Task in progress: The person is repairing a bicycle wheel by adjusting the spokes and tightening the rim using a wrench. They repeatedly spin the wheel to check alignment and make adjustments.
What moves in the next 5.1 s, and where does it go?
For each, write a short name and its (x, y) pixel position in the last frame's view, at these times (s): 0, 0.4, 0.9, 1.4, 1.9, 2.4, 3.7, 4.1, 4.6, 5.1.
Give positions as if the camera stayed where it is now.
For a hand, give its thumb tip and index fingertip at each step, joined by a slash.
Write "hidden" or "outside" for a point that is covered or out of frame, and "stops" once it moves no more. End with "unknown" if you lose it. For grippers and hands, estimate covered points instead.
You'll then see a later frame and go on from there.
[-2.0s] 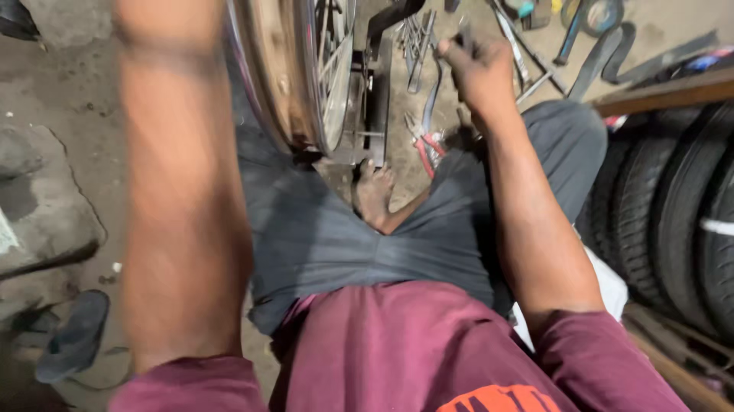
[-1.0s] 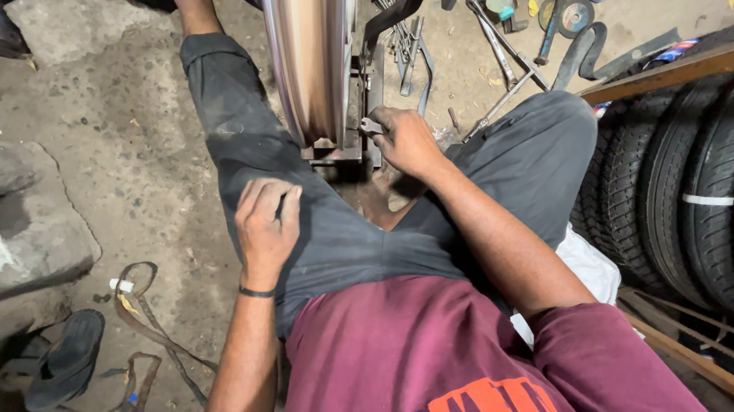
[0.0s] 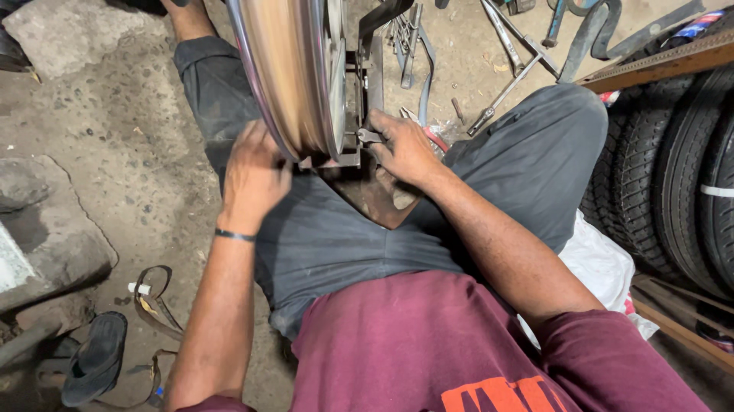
rusty chrome spoked wheel: (290, 71) (287, 79) (287, 79) (291, 82) (290, 83) (289, 87) (297, 86) (284, 79) (281, 84) (273, 83)
left hand: (288, 159)/(284, 130) (312, 164)/(307, 147) (307, 159)/(310, 148) (308, 174)/(276, 147) (314, 174)/(280, 151) (324, 181)/(293, 163) (261, 76)/(215, 48) (298, 167)/(288, 158) (297, 171)/(291, 159) (286, 156)/(285, 141)
right hand: (376, 146)/(372, 114) (375, 149)/(371, 117) (374, 149)/(369, 122) (373, 152)/(370, 120) (371, 152)/(372, 135) (375, 154)/(369, 130) (374, 154)/(373, 136) (376, 155)/(369, 126) (373, 157)/(367, 127) (371, 156)/(364, 132)

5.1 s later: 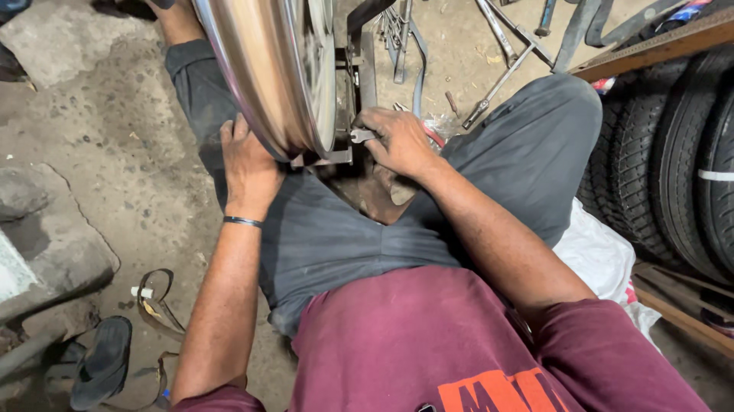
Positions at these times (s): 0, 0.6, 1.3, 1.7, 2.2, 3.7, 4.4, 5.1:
rusty chrome spoked wheel: (271, 71) (271, 71) (272, 76) (272, 77) (272, 77) (262, 62) outside outside
small flat spoke wrench: (364, 135) (360, 133) (363, 136) (363, 136) (363, 137) (358, 139) (333, 64) (324, 39)
left hand: (285, 147)/(284, 132) (290, 163)/(281, 142) (303, 163)/(300, 148) (302, 162)/(295, 148) (304, 160)/(297, 147) (275, 151)/(266, 148) (250, 71)/(257, 52) (247, 42)/(267, 27)
right hand: (370, 144)/(362, 121) (366, 141)/(365, 117) (368, 144)/(365, 124) (369, 144)/(365, 127) (366, 141)/(364, 122) (365, 147)/(361, 118) (354, 75)/(349, 58) (321, 60)/(322, 36)

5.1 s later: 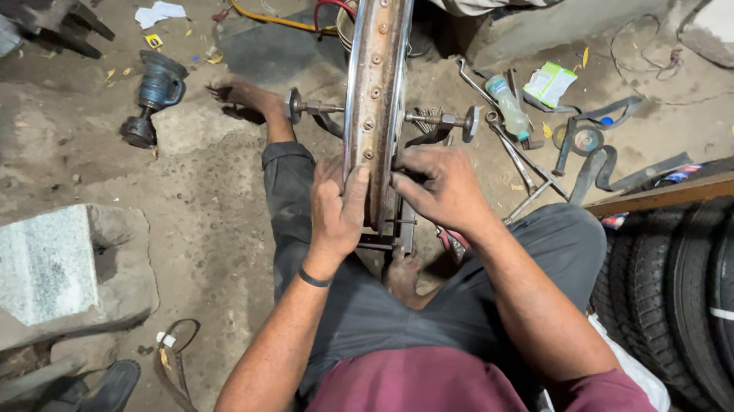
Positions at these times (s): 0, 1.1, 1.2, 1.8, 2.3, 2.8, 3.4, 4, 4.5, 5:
rusty chrome spoked wheel: (376, 103) (374, 107) (372, 130) (373, 136) (377, 120) (376, 100) (375, 106) (372, 139) (373, 125) (374, 113)
small flat spoke wrench: (404, 172) (409, 156) (422, 154) (411, 122) (417, 150) (405, 161) (393, 191) (401, 161) (400, 177) hidden
left hand: (364, 170)/(371, 161) (366, 160)/(365, 155) (366, 166)/(367, 160) (364, 163)/(365, 150) (367, 175)/(359, 162) (369, 167)/(360, 174) (370, 165)/(360, 165) (372, 164)/(365, 156) (367, 179)/(365, 165) (369, 171)/(371, 158)
right hand: (399, 184)/(402, 169) (394, 161)/(409, 153) (407, 164)/(415, 149) (392, 129)/(411, 111) (403, 158)/(423, 147) (416, 156)/(417, 154) (392, 176)/(389, 201) (383, 160)/(392, 142) (394, 183)/(402, 170) (395, 118)/(405, 128)

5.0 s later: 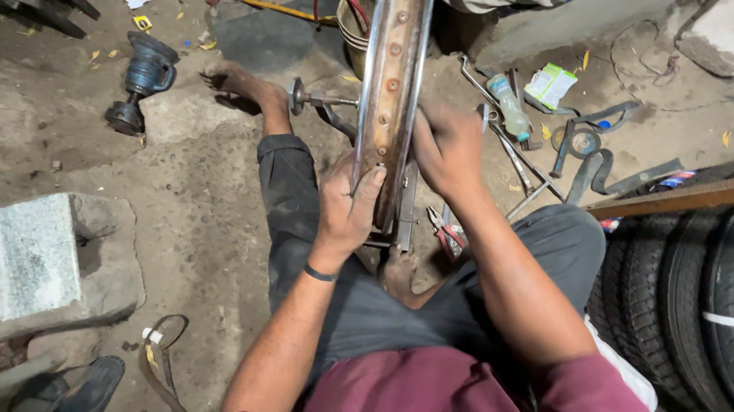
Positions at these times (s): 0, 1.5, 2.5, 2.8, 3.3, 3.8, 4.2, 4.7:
rusty chrome spoked wheel: (390, 103) (377, 123) (389, 86) (391, 85) stops
small flat spoke wrench: hidden (437, 100) (418, 150) (423, 136) (422, 145) (421, 153) (420, 160) (421, 131)
left hand: (382, 167)/(383, 153) (375, 185)/(367, 163) (380, 168)/(374, 155) (379, 165)/(375, 158) (383, 150)/(373, 156) (379, 159)/(375, 154) (380, 161)/(372, 145) (382, 161)/(373, 164)
right hand: (409, 110)/(418, 122) (423, 110)/(435, 97) (412, 153)/(427, 148) (426, 141)/(437, 139) (410, 159)/(401, 176) (402, 167)/(398, 179) (409, 172)/(410, 159) (415, 149)/(428, 131)

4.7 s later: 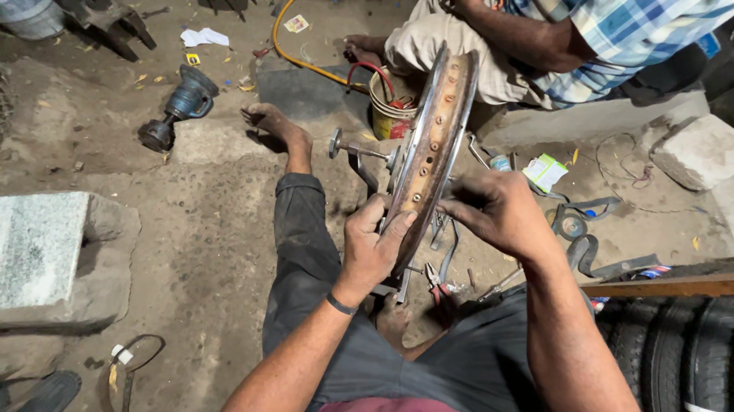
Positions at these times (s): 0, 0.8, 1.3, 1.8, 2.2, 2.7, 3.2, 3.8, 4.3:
rusty chrome spoked wheel: (431, 151) (432, 156) (426, 160) (406, 222) (406, 222) (406, 222) (397, 225) (397, 223) (419, 220)
small flat spoke wrench: (450, 192) (447, 209) (457, 237) (479, 295) (456, 283) (412, 292) (406, 293) stops
left hand: (412, 213)/(402, 214) (410, 206)/(396, 209) (440, 143)/(440, 96) (334, 283)/(333, 249) (331, 276)/(341, 251) (329, 273)/(335, 252) (364, 284)/(362, 265) (365, 284)/(367, 270) (369, 272)/(363, 254)
right hand: (443, 207)/(455, 194) (442, 221)/(451, 211) (447, 250)/(443, 262) (473, 300)/(468, 307) (450, 278)/(445, 272) (410, 302)/(411, 277) (402, 302)/(410, 276) stops

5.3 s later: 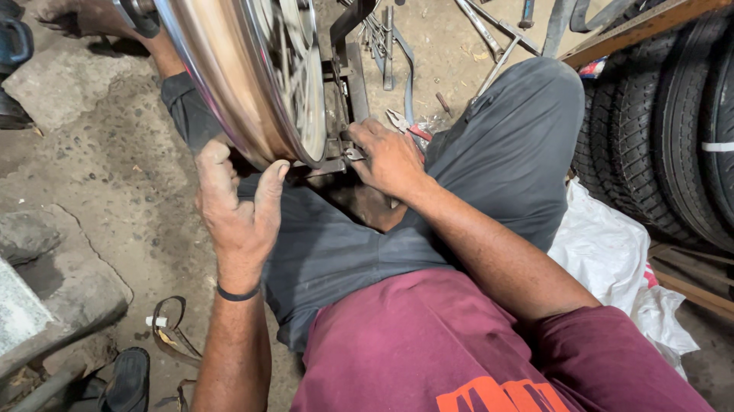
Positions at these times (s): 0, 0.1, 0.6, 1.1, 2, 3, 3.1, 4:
left hand: (284, 161)/(239, 140) (285, 162)/(239, 141) (290, 159)/(256, 146) (296, 168)/(289, 163) (290, 169)/(283, 159) (288, 170)/(266, 160) (291, 171)/(270, 157) (297, 173)/(275, 150)

